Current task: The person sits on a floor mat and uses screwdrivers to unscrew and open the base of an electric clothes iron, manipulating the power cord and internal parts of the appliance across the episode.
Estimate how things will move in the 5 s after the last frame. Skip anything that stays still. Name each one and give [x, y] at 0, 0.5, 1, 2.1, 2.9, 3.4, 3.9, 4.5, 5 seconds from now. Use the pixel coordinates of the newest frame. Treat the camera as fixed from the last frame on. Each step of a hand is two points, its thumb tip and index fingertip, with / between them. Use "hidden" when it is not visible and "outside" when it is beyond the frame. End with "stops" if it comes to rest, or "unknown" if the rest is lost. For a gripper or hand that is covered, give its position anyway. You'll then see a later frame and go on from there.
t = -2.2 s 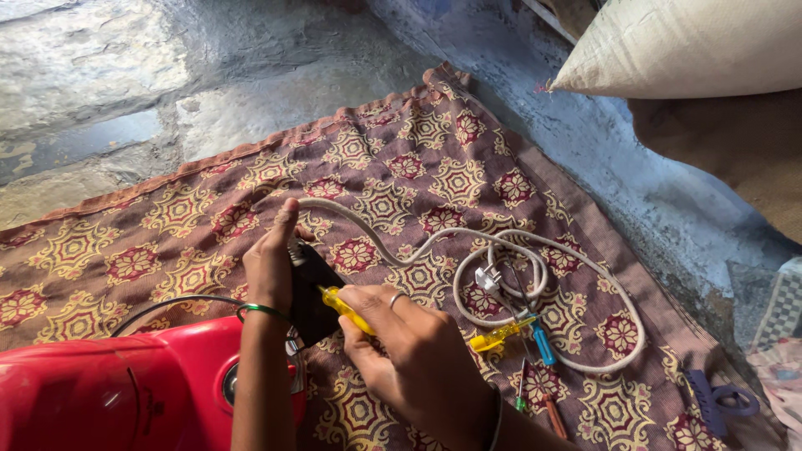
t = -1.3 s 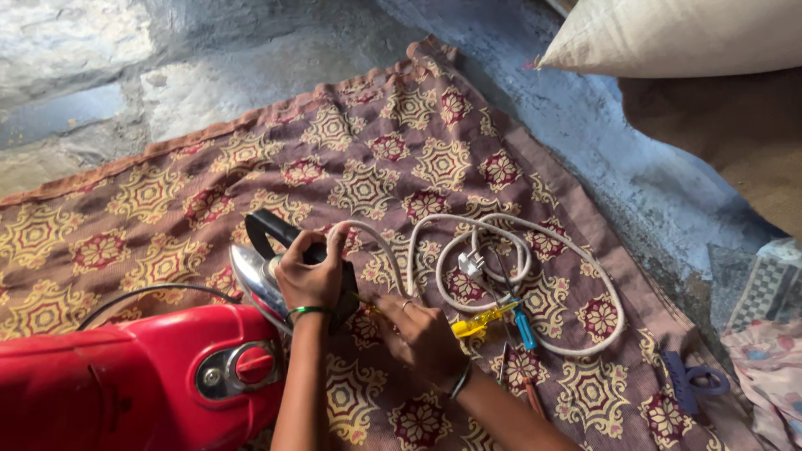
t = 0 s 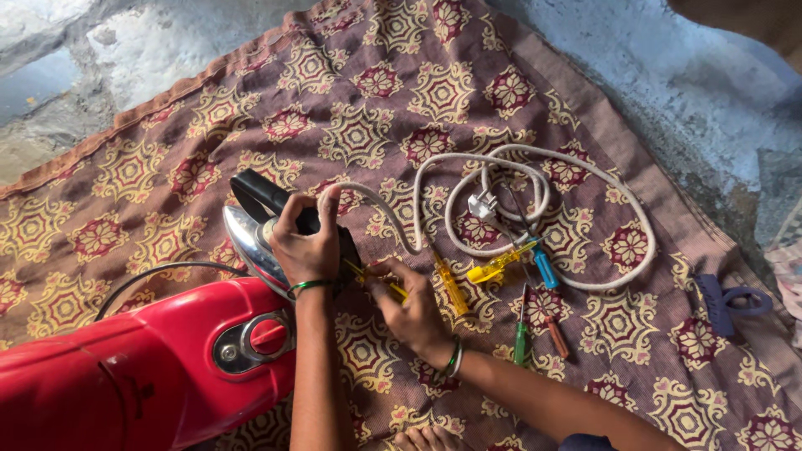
black and silver electric iron with cord: [278, 238] [277, 235] [277, 234] [316, 245] [300, 259] [299, 256] [294, 258] [310, 249] [304, 237]
yellow-handled screwdriver: [380, 282] [383, 275] [364, 271] hidden [396, 287] [388, 276] [375, 278] [351, 288] [328, 276]
left hand: [332, 189]/[318, 208] [333, 191]/[319, 211] [340, 194]/[323, 214] [315, 178]/[321, 206] [249, 165]/[274, 197] [242, 155]/[275, 193] [240, 151]/[274, 193] [276, 147]/[298, 184] [279, 138]/[301, 177]
right hand: [367, 279]/[362, 275] [365, 271]/[364, 273] [385, 289]/[381, 257] [369, 270]/[375, 279] [401, 307]/[396, 265] [384, 289]/[375, 257] [368, 293]/[370, 262] [343, 298]/[331, 272] [322, 284]/[320, 263]

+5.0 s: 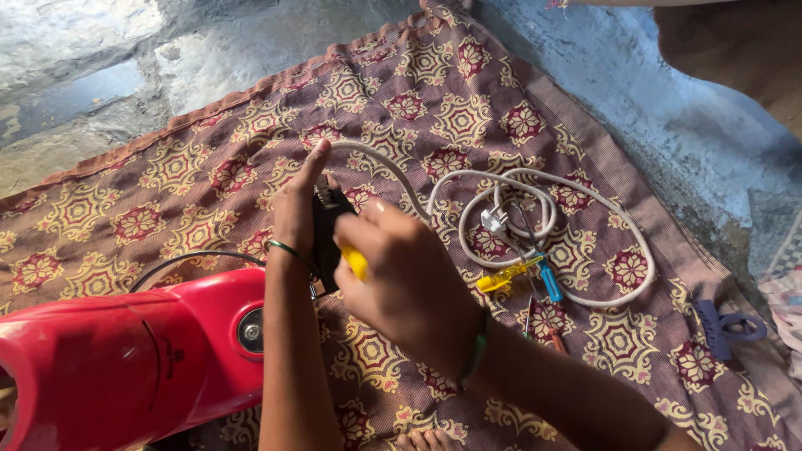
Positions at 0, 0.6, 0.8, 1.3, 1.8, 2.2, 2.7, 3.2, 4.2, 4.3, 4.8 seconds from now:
black and silver electric iron with cord: [328, 236] [302, 244] [318, 242] [321, 244] [330, 241] [354, 235] [360, 245] [355, 245] [333, 257] stops
yellow-handled screwdriver: [355, 261] [340, 289] [390, 289] [396, 258] [388, 266] [400, 251] [454, 281] [435, 280] [405, 299] [402, 300] [428, 309]
left hand: [317, 144]/[331, 182] [281, 146]/[300, 176] [294, 147]/[312, 188] [297, 147]/[313, 191] [313, 145]/[328, 183] [350, 150]/[355, 182] [423, 187]/[399, 211] [440, 204]/[405, 225] [397, 217]/[378, 240] stops
right hand: [348, 268]/[350, 247] [324, 279]/[320, 251] [375, 294]/[381, 278] [382, 264]/[387, 248] [375, 269]/[379, 250] [386, 254]/[393, 236] [448, 276]/[453, 268] [462, 300]/[449, 281] [425, 335]/[420, 306] [419, 329]/[416, 305] [421, 302]/[414, 297]

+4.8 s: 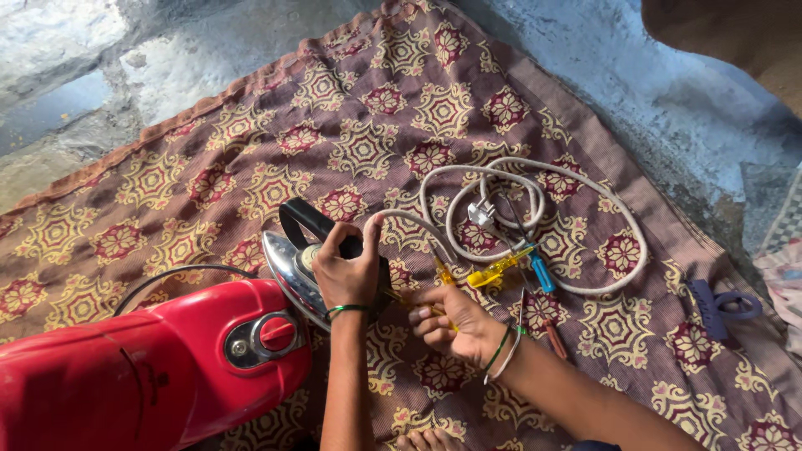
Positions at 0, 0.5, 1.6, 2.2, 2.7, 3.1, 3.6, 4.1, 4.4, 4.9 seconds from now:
black and silver electric iron with cord: [313, 263] [312, 262] [312, 263] [328, 278] [310, 267] [299, 264] [321, 258] [305, 256] [297, 251] [345, 245]
yellow-handled screwdriver: [420, 304] [417, 300] [405, 309] [430, 288] [401, 287] [360, 283] [366, 282] [333, 265] [325, 256] [367, 259]
left hand: [377, 219]/[361, 240] [375, 216]/[359, 237] [373, 219]/[356, 236] [279, 191]/[301, 211] [260, 168]/[286, 204] [251, 168]/[279, 203] [287, 164]/[305, 198] [281, 159]/[298, 194] [271, 156]/[292, 193] [325, 156]/[333, 188]
right hand: [413, 299]/[405, 294] [401, 298]/[407, 291] [405, 292]/[404, 308] [428, 299]/[409, 271] [399, 304]/[394, 278] [372, 312]/[354, 283] [360, 295]/[353, 271] [325, 284]/[308, 232] [321, 272]/[307, 217] [366, 280]/[374, 254]

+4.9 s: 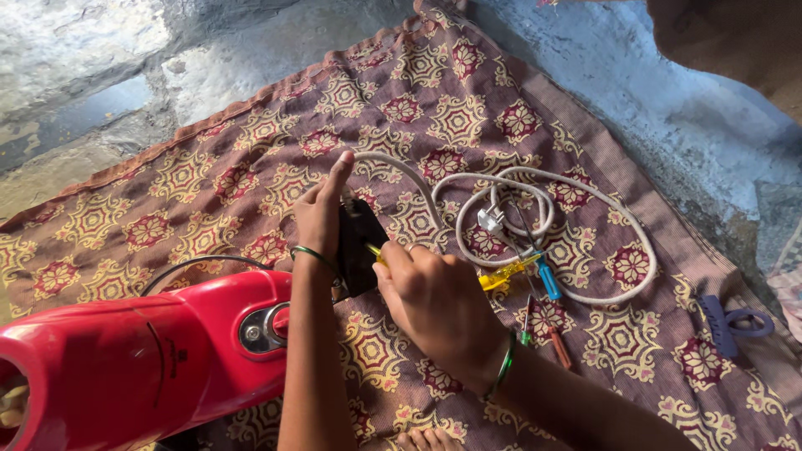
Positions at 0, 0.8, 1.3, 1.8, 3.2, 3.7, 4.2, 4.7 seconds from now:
black and silver electric iron with cord: [357, 244] [332, 238] [343, 251] [328, 255] [323, 257] [336, 268] [375, 281] [351, 270]
yellow-handled screwdriver: [377, 254] [404, 277] [414, 285] [387, 283] [392, 301] [714, 340] outside [537, 304]
left hand: [343, 159]/[349, 190] [316, 170]/[329, 197] [362, 197]/[357, 217] [345, 233]/[343, 239] [326, 243]/[329, 246] [376, 220]/[349, 230] [415, 236]/[348, 243] [392, 226]/[329, 225]
right hand: [376, 275]/[385, 250] [337, 279]/[340, 282] [395, 279]/[400, 266] [397, 329]/[389, 302] [384, 308]/[384, 299] [541, 249]/[529, 221] [704, 155]/[684, 129] [477, 292]/[465, 262]

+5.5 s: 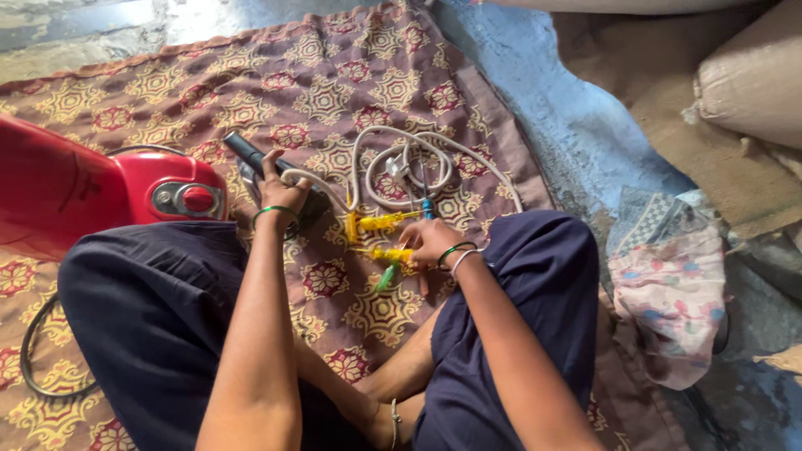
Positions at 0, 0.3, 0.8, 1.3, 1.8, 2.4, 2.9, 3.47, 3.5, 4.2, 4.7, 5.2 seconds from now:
black and silver electric iron with cord: [276, 182] [273, 179] [278, 182] [284, 185] [283, 183] [289, 189] [286, 192] [311, 226] [310, 227] [329, 221] [348, 221] [333, 225]
yellow-handled screwdriver: [393, 254] [398, 251] [393, 233] stops
green-handled screwdriver: [386, 277] [386, 277] [386, 277] [386, 277] [386, 277] [386, 277] [374, 258] [352, 229] [348, 228] [286, 185] [301, 193] [293, 209]
red-brown-handled screwdriver: [424, 283] [424, 283] [432, 283] [431, 227] [444, 198] [437, 196] stops
left hand: [316, 171]/[276, 135] [321, 181]/[288, 139] [332, 208]/[291, 154] [334, 220]/[292, 164] [334, 218]/[290, 164] [336, 210]/[252, 179] [321, 199]/[291, 169] [284, 179]/[296, 173] [283, 178]/[297, 172] [299, 167]/[316, 162] [329, 171]/[331, 160] [315, 174]/[322, 164]
right hand: [413, 257]/[401, 238] [431, 249]/[420, 226] [430, 274]/[454, 273] [436, 242]/[448, 240] [456, 198]/[462, 205] [409, 253]/[401, 249] [381, 270]/[380, 265] [384, 249]/[382, 233] [379, 250]/[380, 232] [330, 208]/[334, 189] [338, 218]/[341, 194] [327, 242]/[322, 213]

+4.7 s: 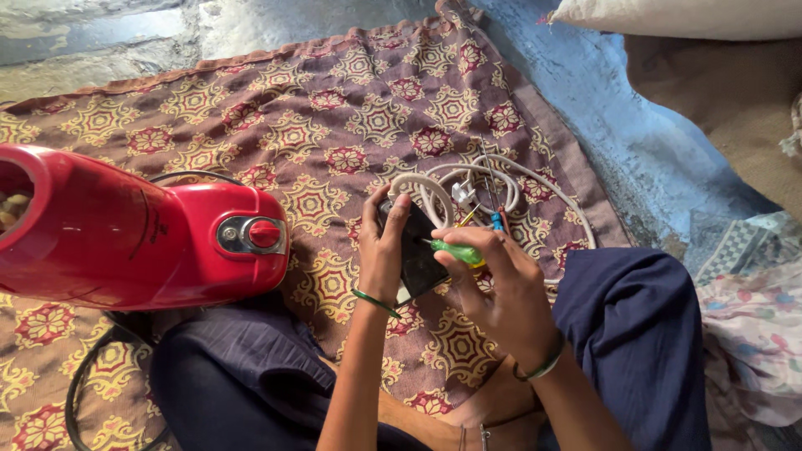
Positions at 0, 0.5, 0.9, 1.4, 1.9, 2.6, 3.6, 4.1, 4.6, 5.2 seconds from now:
black and silver electric iron with cord: [416, 251] [399, 255] [409, 258] [439, 257] [374, 238] [356, 238] [334, 234] [334, 238] [315, 265] [302, 255]
green-handled screwdriver: [456, 251] [439, 271] [448, 278] [493, 282] [419, 268] hidden hidden [373, 291] [409, 283] [428, 283]
left hand: [400, 199]/[393, 185] [384, 203]/[383, 189] [403, 212]/[396, 195] [442, 226]/[422, 199] [394, 227]/[373, 202] [364, 248]/[315, 208] [345, 227]/[342, 227] [342, 223]/[342, 227] [278, 213]/[309, 219] [269, 196]/[294, 203]
right hand: [439, 259]/[450, 235] [428, 285]/[431, 257] [432, 287]/[439, 257] [479, 281]/[480, 262] [432, 296]/[423, 268] [393, 287]/[389, 273] [371, 287]/[364, 288] [360, 295]/[370, 287] [400, 298]/[401, 270] [407, 289]/[405, 272]

